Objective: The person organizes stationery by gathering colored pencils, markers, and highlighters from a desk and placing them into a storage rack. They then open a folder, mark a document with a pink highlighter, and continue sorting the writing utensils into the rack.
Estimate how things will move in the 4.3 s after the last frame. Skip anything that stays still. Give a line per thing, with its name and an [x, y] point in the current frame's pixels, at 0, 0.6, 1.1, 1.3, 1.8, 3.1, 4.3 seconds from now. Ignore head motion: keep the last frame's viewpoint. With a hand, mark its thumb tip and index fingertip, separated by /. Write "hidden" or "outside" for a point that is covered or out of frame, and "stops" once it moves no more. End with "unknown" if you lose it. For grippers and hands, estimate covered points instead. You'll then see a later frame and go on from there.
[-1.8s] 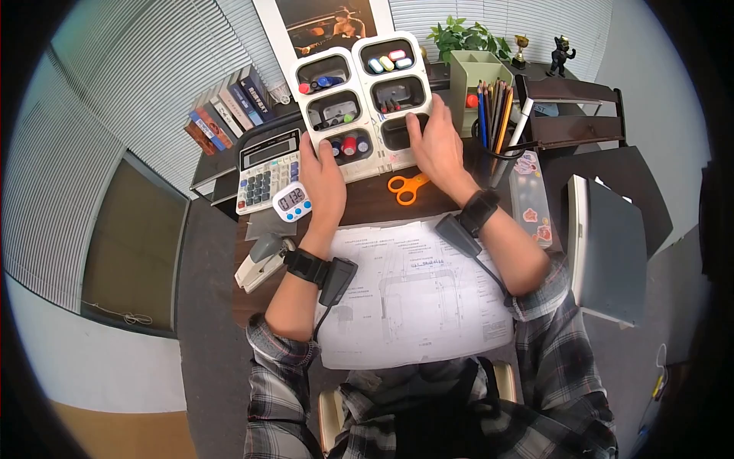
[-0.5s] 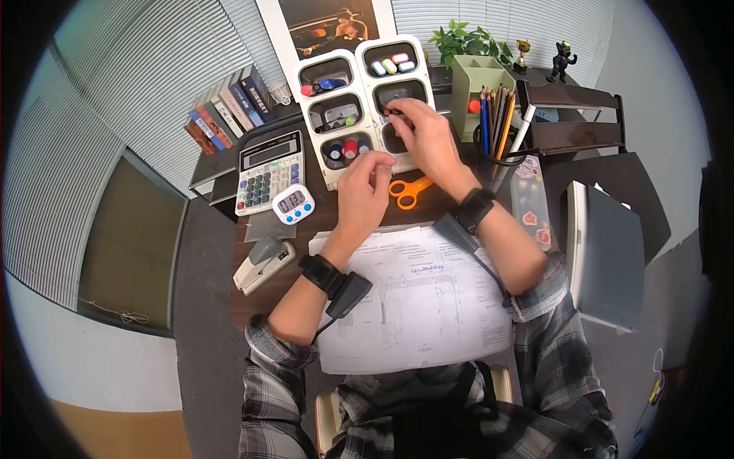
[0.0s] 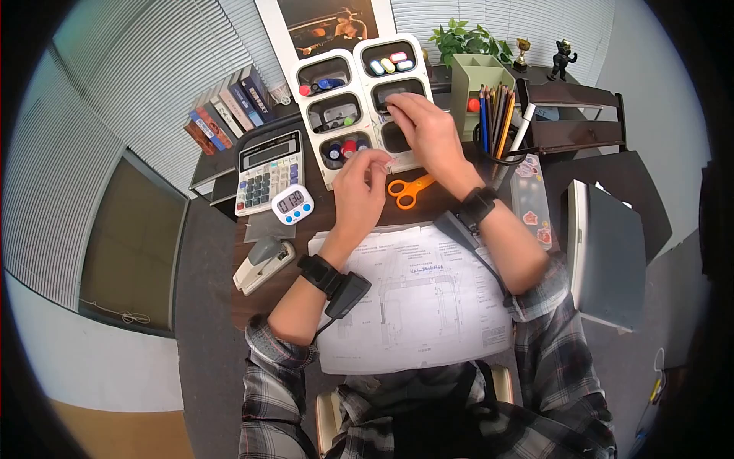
bunch of brown pencils: [389, 109] [374, 145] [377, 144] [377, 145] [377, 150] [363, 145] [375, 148]
left hand: [378, 165]/[385, 157] [384, 156]/[362, 127] [384, 157]/[388, 161] [383, 156]/[390, 158] [381, 155]/[393, 161] [370, 154]/[377, 156] [384, 162]/[381, 157]
right hand: [395, 112]/[394, 100] [390, 112]/[389, 109] [379, 129]/[376, 134] [379, 132]/[379, 144] [380, 135]/[378, 150] [426, 87]/[422, 80] [400, 123]/[398, 104]

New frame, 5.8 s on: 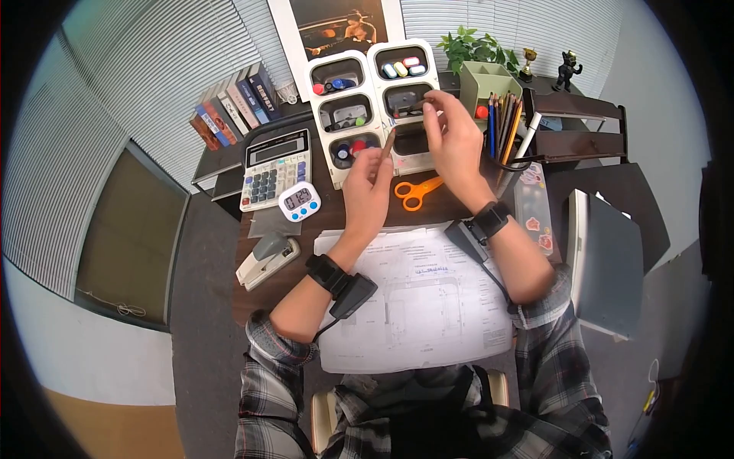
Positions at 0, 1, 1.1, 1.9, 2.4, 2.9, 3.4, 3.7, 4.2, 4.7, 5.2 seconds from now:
single brown pencil: [387, 149] [391, 154] [392, 153] [393, 152] [392, 151] [398, 137] [413, 109] [406, 111] hidden hidden hidden
right hand: [428, 109]/[431, 97] [409, 135]/[408, 115] [411, 131]/[411, 111] [412, 120]/[413, 113] [413, 119]/[413, 110] [415, 107]/[422, 106] [425, 111]/[425, 98] [419, 121]/[418, 110] [414, 131]/[411, 111] [417, 127]/[416, 103] [421, 117]/[427, 100]

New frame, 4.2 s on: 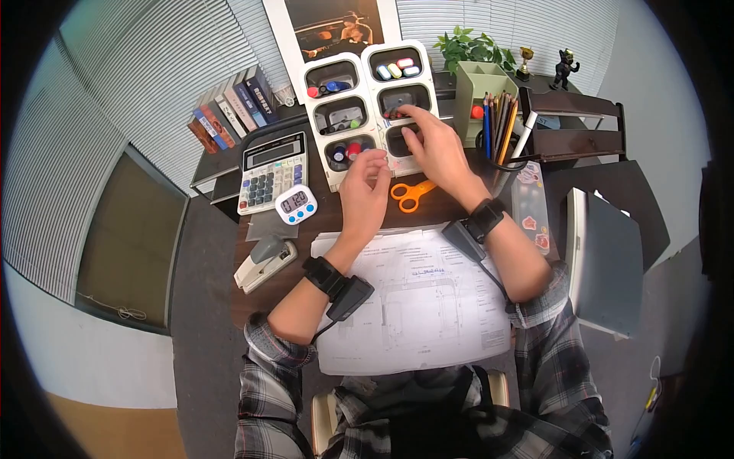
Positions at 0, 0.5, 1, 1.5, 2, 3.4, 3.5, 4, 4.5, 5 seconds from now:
left hand: [386, 169]/[384, 154] [387, 170]/[385, 155] [389, 170]/[388, 158] [364, 154]/[359, 137] [349, 151]/[330, 123] [357, 157]/[347, 149] [357, 156]/[345, 150] [352, 153]/[344, 156] [361, 157]/[346, 159] [350, 156]/[340, 147]
right hand: [409, 132]/[406, 113] [412, 128]/[411, 104] [416, 118]/[421, 101] [404, 132]/[408, 116] [390, 153]/[391, 141] [389, 158]/[387, 143] [388, 158]/[386, 144] [388, 159]/[386, 145] stops

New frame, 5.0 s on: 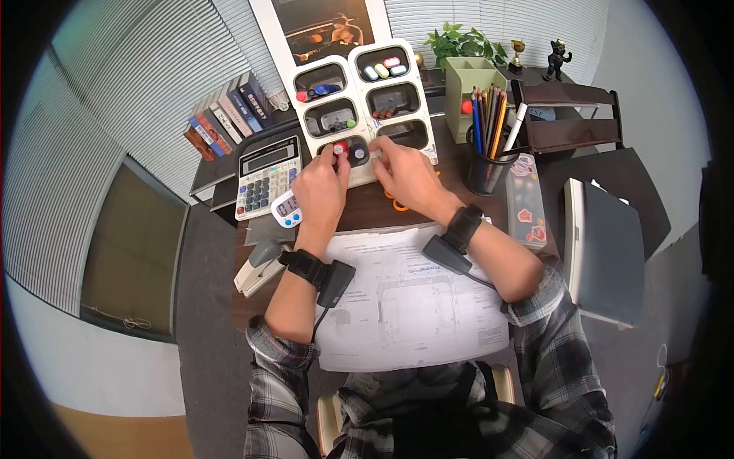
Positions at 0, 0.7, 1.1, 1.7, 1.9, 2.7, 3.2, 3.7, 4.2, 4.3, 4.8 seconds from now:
gray marker with red cap: [341, 148] [346, 150] [344, 150] [348, 145] [353, 146] [357, 149] stops
left hand: [341, 158]/[332, 149] [350, 159]/[338, 154] [349, 159]/[338, 154] [342, 152]/[335, 146] [339, 150]/[337, 146] [348, 147]/[352, 146] [349, 150]/[351, 146] [359, 153]/[354, 141] [364, 157]/[360, 144] stops

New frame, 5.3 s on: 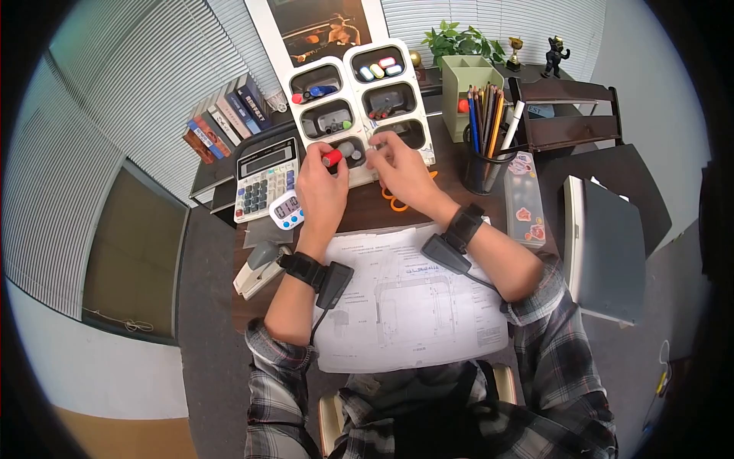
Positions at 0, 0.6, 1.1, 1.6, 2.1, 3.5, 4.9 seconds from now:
left hand: [340, 158]/[327, 147] [341, 159]/[336, 144] [345, 161]/[337, 151] [342, 163]/[335, 155] [345, 160]/[344, 153] [330, 97]/[323, 80] [410, 172]/[410, 169]
right hand: [369, 154]/[373, 145] [366, 157]/[371, 150] [366, 157]/[371, 151] [366, 158]/[370, 153] [366, 159]/[369, 155] [369, 161]/[373, 155] [504, 121]/[512, 124]

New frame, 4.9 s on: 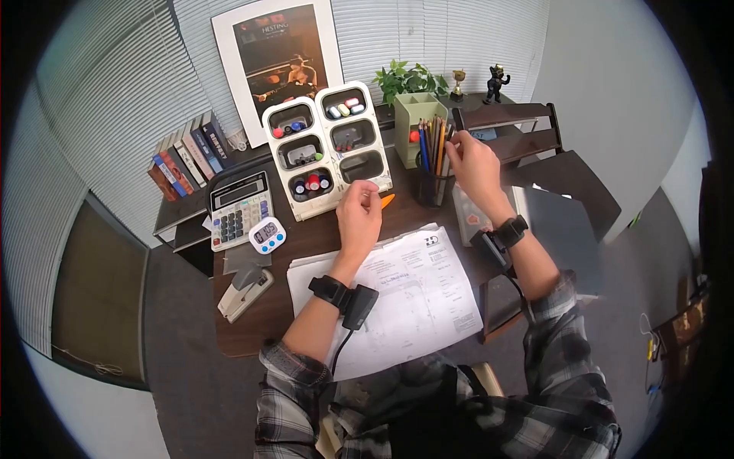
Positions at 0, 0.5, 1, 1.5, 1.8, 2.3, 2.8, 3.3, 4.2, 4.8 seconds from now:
bunch of colored pencils: [432, 148] [431, 143] [430, 141] [432, 144] [444, 138] [399, 184] [379, 196] [378, 200] stops
left hand: [375, 193]/[374, 191] [373, 193]/[373, 189] [374, 193]/[373, 190] [375, 193]/[374, 190] [375, 193]/[375, 190] [371, 181]/[386, 180] [389, 193]/[397, 205] [386, 195]/[394, 194] [387, 196]/[393, 187] [387, 200]/[395, 196]
right hand: [450, 145]/[457, 146] [420, 146]/[452, 130] [415, 139]/[444, 133] [421, 139]/[440, 135] [438, 116]/[450, 111] [382, 149]/[388, 156] [370, 167]/[369, 185] [376, 167]/[360, 182] [384, 162]/[369, 178] [384, 162]/[375, 176]

